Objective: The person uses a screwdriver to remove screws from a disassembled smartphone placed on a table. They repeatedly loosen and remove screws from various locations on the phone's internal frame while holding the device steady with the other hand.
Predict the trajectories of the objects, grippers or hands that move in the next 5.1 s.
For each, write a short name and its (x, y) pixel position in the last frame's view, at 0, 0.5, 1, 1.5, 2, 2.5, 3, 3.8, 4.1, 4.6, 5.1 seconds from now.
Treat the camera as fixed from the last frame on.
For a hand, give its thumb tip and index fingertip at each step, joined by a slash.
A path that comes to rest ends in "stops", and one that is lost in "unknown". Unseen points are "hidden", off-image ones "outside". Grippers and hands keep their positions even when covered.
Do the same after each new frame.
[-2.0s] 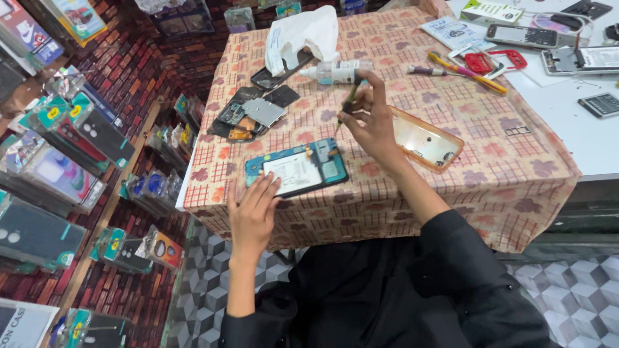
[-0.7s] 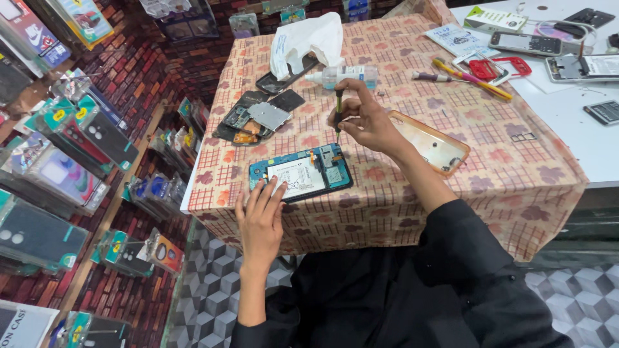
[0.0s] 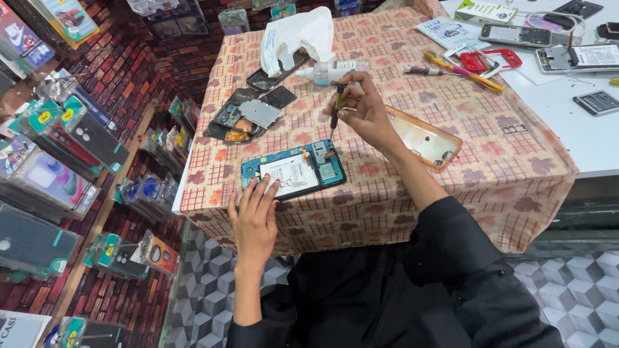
green and black precision screwdriver: (336, 106) (337, 108) (331, 110) (336, 125) (330, 133) (328, 133) (364, 97) (341, 104) (331, 111) stops
right hand: (336, 116)/(342, 84) (332, 118)/(342, 84) (329, 123)/(332, 85) (332, 140)/(331, 128) (332, 141)/(335, 135) (332, 142)/(335, 134) (364, 112)/(368, 104) (333, 119)/(329, 95) (328, 127)/(333, 84) (330, 128)/(335, 89) (327, 128)/(333, 91)

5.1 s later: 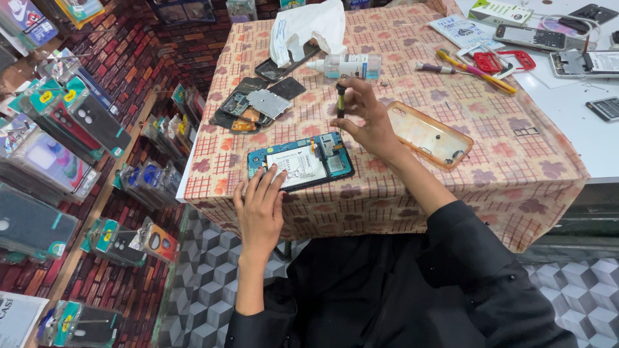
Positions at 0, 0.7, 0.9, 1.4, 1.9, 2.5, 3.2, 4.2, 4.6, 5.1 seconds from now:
green and black precision screwdriver: (340, 107) (346, 105) (345, 104) (352, 102) (353, 101) (400, 77) (390, 80) (351, 113) stops
left hand: (283, 191)/(283, 175) (282, 191)/(283, 174) (287, 189)/(289, 173) (340, 141)/(339, 137) (339, 137)/(336, 130) (350, 126)/(343, 120) (344, 136)/(346, 131) (336, 154)/(335, 141) stops
right hand: (336, 121)/(345, 83) (342, 118)/(352, 80) (340, 113)/(350, 76) (346, 112)/(360, 77) (349, 113)/(359, 75) (394, 73)/(436, 49) (384, 82)/(421, 45) (345, 129)/(354, 90) stops

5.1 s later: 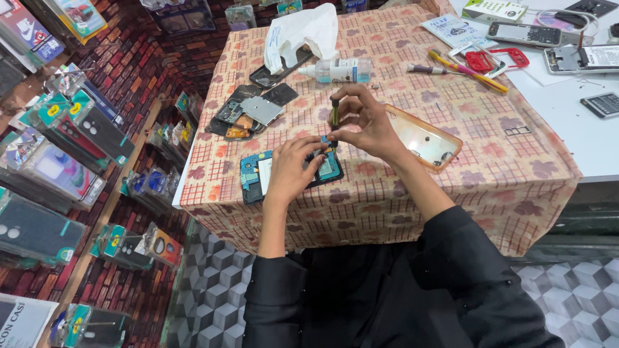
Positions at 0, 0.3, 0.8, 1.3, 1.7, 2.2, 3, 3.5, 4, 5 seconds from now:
green and black precision screwdriver: (335, 120) (330, 134) (335, 131) (337, 130) (335, 127) (336, 123) hidden hidden (348, 107) (340, 114)
left hand: (323, 159)/(325, 147) (321, 162)/(327, 156) (329, 166)/(327, 160) (331, 167)/(325, 161) (333, 168)/(326, 156) (332, 161)/(328, 154) (357, 129)/(350, 126) (409, 124)/(416, 114) (322, 159)/(320, 151) (318, 165)/(316, 141)
right hand: (329, 138)/(335, 99) (332, 143)/(331, 111) (336, 138)/(339, 107) (337, 134)/(339, 108) (333, 138)/(334, 101) (337, 131)/(337, 95) (343, 118)/(341, 82) (347, 113)/(341, 80) (340, 115)/(359, 74) (333, 124)/(349, 91)

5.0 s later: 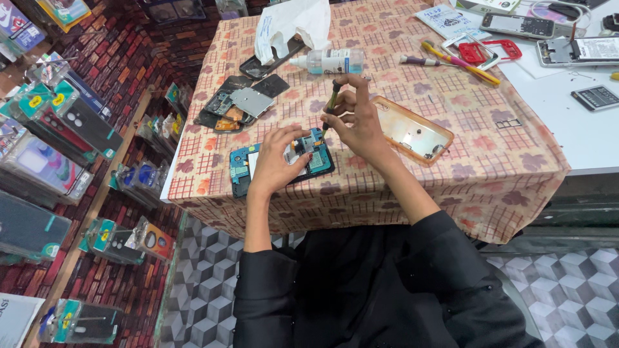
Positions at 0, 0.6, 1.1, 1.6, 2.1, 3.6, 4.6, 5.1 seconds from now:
green and black precision screwdriver: (331, 106) (327, 115) (333, 118) (327, 110) (414, 100) (408, 100) (339, 120) (339, 122)
left hand: (309, 158)/(307, 134) (314, 163)/(312, 140) (315, 164)/(317, 145) stops
right hand: (323, 117)/(340, 83) (321, 127)/(330, 88) (351, 123)/(373, 75) (318, 128)/(334, 73) (411, 107)/(442, 63) (402, 110)/(435, 72) (334, 132)/(351, 91) (337, 131)/(352, 90)

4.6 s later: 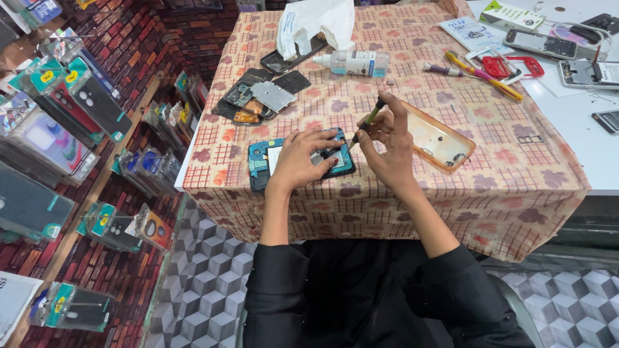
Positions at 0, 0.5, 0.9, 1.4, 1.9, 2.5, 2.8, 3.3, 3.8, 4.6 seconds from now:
green and black precision screwdriver: (368, 122) (368, 123) (368, 124) (367, 125) (367, 125) (367, 125) (367, 125) (365, 128) (346, 115) (348, 120)
right hand: (361, 133)/(384, 93) (364, 132)/(386, 93) (364, 132)/(385, 93) (363, 133)/(384, 94) (363, 134)/(384, 95) (363, 134)/(384, 95) (362, 134)/(384, 96) (358, 137)/(373, 99) (338, 128)/(347, 92) (343, 135)/(354, 98)

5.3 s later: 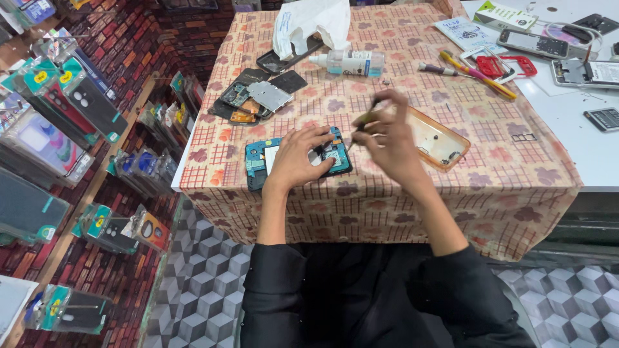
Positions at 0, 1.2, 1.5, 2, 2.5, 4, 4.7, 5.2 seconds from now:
green and black precision screwdriver: (366, 119) (460, 112) (463, 111) (375, 91) (352, 95) (340, 99) (350, 97) (342, 97)
right hand: (360, 131)/(387, 95) (451, 116)/(488, 95) (451, 115)/(492, 94) (367, 98)/(399, 65) (344, 104)/(366, 68) (337, 110)/(348, 77) (340, 106)/(358, 67) (340, 108)/(350, 71)

